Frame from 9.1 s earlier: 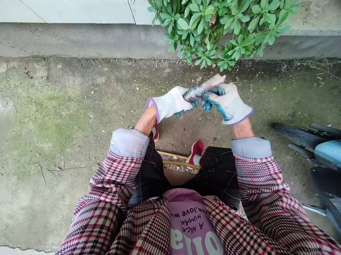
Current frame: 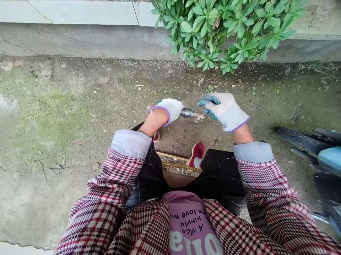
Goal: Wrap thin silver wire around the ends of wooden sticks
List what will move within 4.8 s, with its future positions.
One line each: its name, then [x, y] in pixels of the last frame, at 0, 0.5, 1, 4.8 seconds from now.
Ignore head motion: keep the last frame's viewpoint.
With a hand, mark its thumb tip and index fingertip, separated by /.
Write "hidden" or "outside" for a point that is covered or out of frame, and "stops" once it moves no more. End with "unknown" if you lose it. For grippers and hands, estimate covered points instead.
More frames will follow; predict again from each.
thick wooden stick with silver wire coil: hidden [185, 91] [193, 107] hidden
right hand: [202, 104]/[200, 108] [193, 109]/[194, 113] [200, 98]/[209, 102] [196, 109]/[197, 109]

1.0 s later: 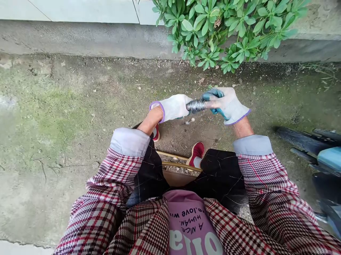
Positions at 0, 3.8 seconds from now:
right hand: [201, 98]/[210, 101] [196, 108]/[198, 108]

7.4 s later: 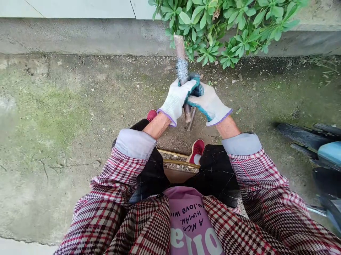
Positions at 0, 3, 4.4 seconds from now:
thick wooden stick with silver wire coil: [183, 74] [184, 129] [189, 156]
right hand: [180, 99]/[187, 91] [200, 132]/[199, 131] [195, 164]/[199, 162]

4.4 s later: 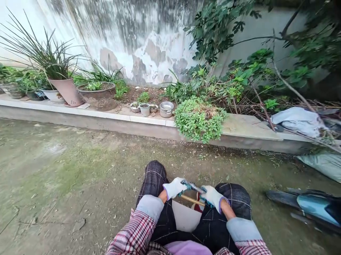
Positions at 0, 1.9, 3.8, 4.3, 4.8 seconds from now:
thick wooden stick with silver wire coil: [193, 187] [189, 190] [188, 191] [190, 184] [194, 170]
left hand: [187, 188]/[187, 190] [184, 183]/[183, 184] [185, 183]/[185, 183] [184, 182]/[186, 183] [187, 183]/[188, 183]
right hand: [198, 199]/[201, 196] [192, 187]/[191, 184] [194, 195]/[195, 194] [194, 191]/[195, 188] [195, 179]/[195, 178]

